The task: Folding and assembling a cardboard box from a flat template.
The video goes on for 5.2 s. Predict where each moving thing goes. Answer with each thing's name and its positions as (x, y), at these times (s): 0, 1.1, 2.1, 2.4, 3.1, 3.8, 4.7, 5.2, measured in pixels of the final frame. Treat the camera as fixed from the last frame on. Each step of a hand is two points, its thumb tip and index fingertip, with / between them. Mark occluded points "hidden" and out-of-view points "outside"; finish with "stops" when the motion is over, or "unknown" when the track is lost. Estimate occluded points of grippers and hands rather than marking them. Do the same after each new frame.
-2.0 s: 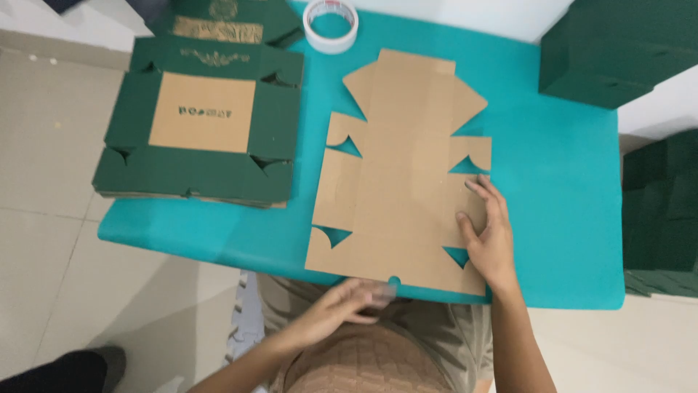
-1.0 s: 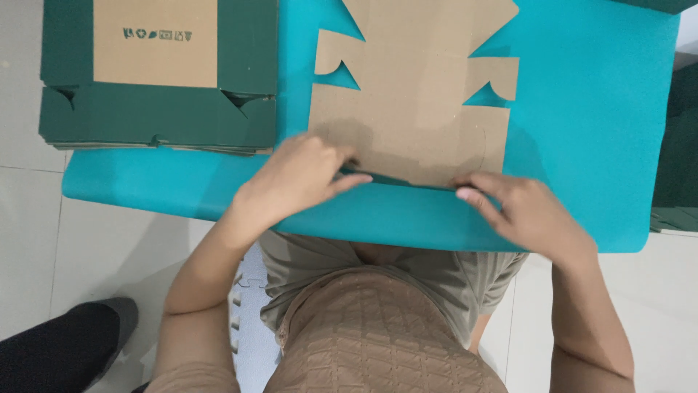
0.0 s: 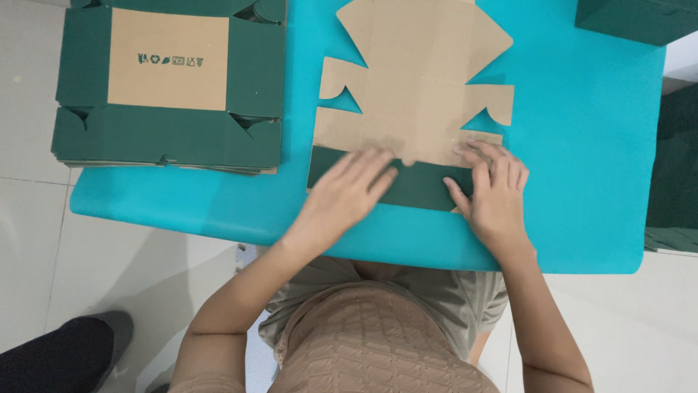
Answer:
green and brown cardboard box template: (414, 109) (415, 107) (415, 120) (413, 127) (424, 88) (423, 87) (422, 86) (417, 140)
left hand: (380, 184)/(392, 171) (380, 227)/(397, 193) (374, 235)/(378, 177) (377, 228)/(374, 187) (397, 82)/(383, 66) (385, 80)/(394, 55) (409, 113)/(401, 68) (410, 129)/(421, 103)
right hand: (445, 177)/(461, 156) (410, 230)/(401, 201) (422, 233)/(427, 195) (429, 232)/(427, 203) (486, 111)/(504, 101) (467, 107)/(469, 71) (444, 107)/(445, 72) (431, 181)/(445, 152)

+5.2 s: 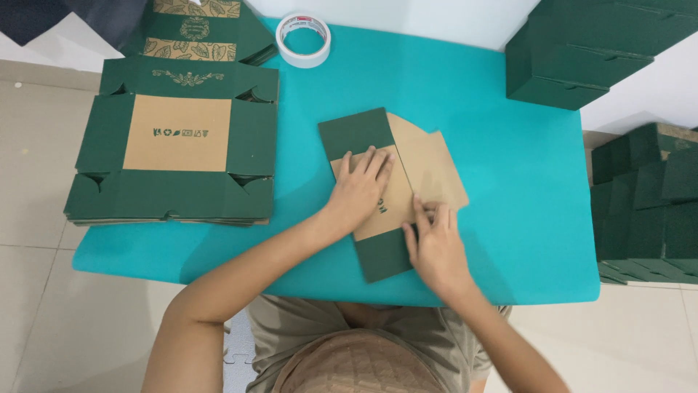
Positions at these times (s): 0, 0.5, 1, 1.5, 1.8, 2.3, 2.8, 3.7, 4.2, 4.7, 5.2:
green and brown cardboard box template: (390, 191) (382, 201) (383, 202) (380, 201) (380, 200) (379, 200) (380, 200) (380, 200) (380, 196) (387, 192) (387, 186)
left hand: (384, 182)/(392, 160) (401, 212)/(397, 168) (396, 206)/(396, 169) (396, 206)/(396, 169) (396, 206)/(396, 168) (396, 206)/(396, 169) (396, 205)/(396, 168) (395, 207)/(397, 170) (404, 220)/(402, 222) (331, 197)/(325, 201) (296, 182)/(304, 197)
right hand: (406, 225)/(415, 200) (385, 246)/(400, 215) (454, 208)/(448, 179) (440, 207)/(429, 177) (438, 209)/(426, 178) (433, 233)/(425, 197) (434, 250)/(426, 213) (436, 270)/(428, 240) (441, 220)/(449, 209) (476, 215)/(470, 205) (484, 203)/(482, 190)

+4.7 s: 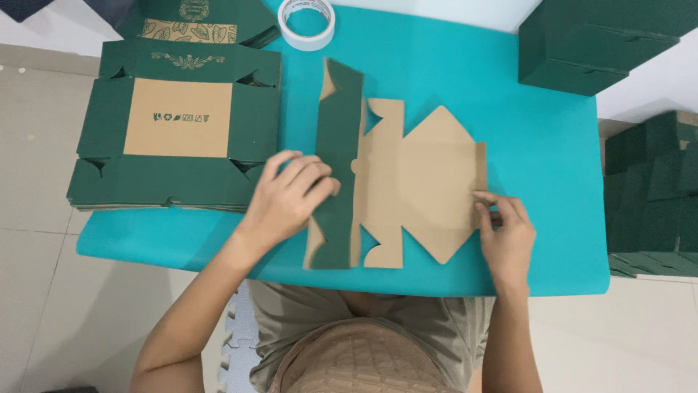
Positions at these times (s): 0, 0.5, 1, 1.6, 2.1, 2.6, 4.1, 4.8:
left hand: (334, 184)/(328, 188) (299, 169)/(307, 184) (311, 186)/(318, 182) (423, 249)/(420, 208) (425, 247)/(420, 213) (428, 248)/(430, 211) (418, 235)/(424, 202) (372, 242)/(360, 197)
right hand: (484, 205)/(478, 194) (493, 192)/(491, 179) (491, 193)/(490, 184) (496, 221)/(474, 203) (478, 208)/(481, 204) (471, 203)/(492, 200) (449, 236)/(444, 213) (437, 238)/(424, 213)

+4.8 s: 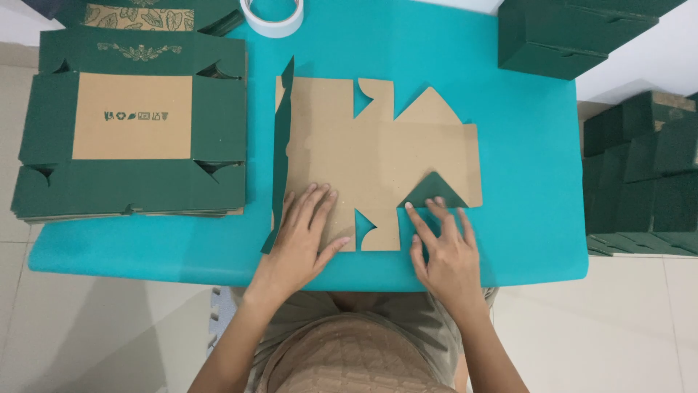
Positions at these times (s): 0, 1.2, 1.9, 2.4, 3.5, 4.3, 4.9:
green and brown cardboard box template: (374, 164) (370, 162) (371, 161) (371, 163) (398, 162) (396, 166) (392, 163)
left hand: (350, 242)/(335, 195) (342, 235)/(363, 209) (343, 235)/(361, 207) (345, 235)/(352, 200) (388, 263)/(364, 191) (337, 260)/(323, 191) (338, 202)/(308, 201)
right hand: (416, 235)/(402, 208) (408, 233)/(391, 207) (396, 233)/(377, 206) (383, 235)/(363, 206) (435, 225)/(426, 201) (416, 237)/(409, 214) (423, 231)/(426, 205)

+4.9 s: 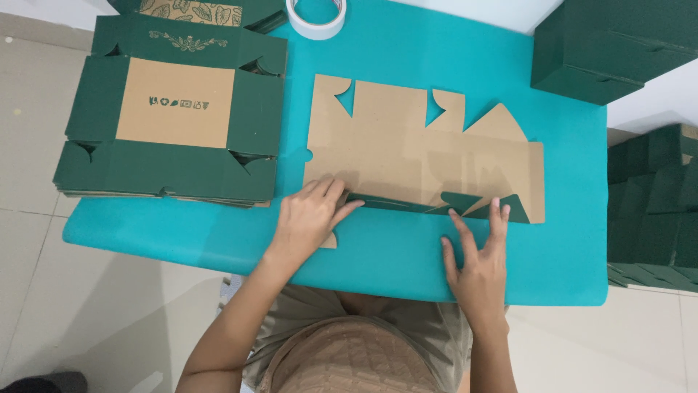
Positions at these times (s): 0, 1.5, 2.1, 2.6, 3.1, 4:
left hand: (363, 203)/(335, 199) (345, 203)/(354, 195) (340, 206)/(351, 195) (321, 255)/(318, 201) (319, 221)/(313, 202) (328, 208)/(327, 189)
right hand: (445, 240)/(452, 214) (403, 232)/(401, 209) (386, 230)/(382, 210) (370, 229)/(357, 206) (364, 228)/(353, 205) (364, 226)/(342, 205)

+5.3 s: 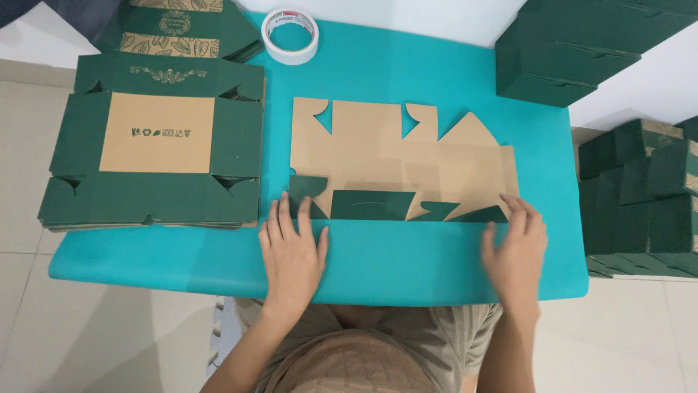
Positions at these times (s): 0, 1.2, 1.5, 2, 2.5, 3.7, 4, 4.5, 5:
green and brown cardboard box template: (401, 169) (394, 173) (388, 175) (384, 171) (412, 180) (417, 188) (417, 190) (416, 191) (411, 188)
left hand: (323, 228)/(307, 200) (404, 235)/(436, 214) (479, 283)/(486, 270) (447, 287)/(462, 265) (344, 289)/(356, 288) (325, 228)/(332, 205) (324, 240)/(325, 215) (331, 214)/(320, 209) (327, 207)/(311, 198)
right hand: (493, 226)/(503, 200) (411, 119)/(407, 88) (379, 85)/(369, 40) (416, 141)/(399, 118) (470, 186)/(457, 161) (430, 264)/(443, 237) (423, 263)/(432, 240) (386, 241)/(379, 225) (375, 240)/(363, 218)

